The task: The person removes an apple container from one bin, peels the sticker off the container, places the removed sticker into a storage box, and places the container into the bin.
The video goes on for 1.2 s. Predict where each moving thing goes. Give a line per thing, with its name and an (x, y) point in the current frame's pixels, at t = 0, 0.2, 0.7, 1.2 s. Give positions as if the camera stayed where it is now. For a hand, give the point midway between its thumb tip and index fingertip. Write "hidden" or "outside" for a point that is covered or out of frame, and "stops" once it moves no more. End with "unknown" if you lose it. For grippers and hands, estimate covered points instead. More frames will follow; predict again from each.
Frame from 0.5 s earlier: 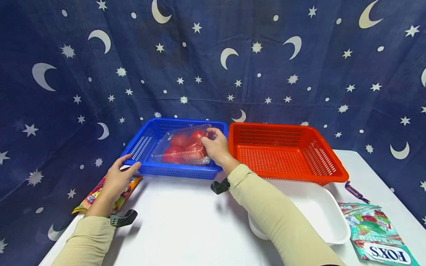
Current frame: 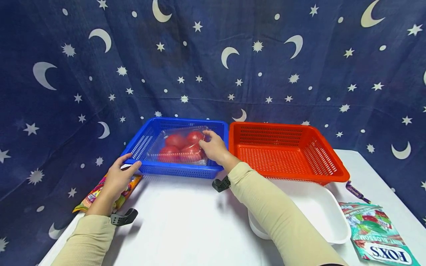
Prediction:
right hand: (202, 136) (200, 138) (196, 145) (194, 150)

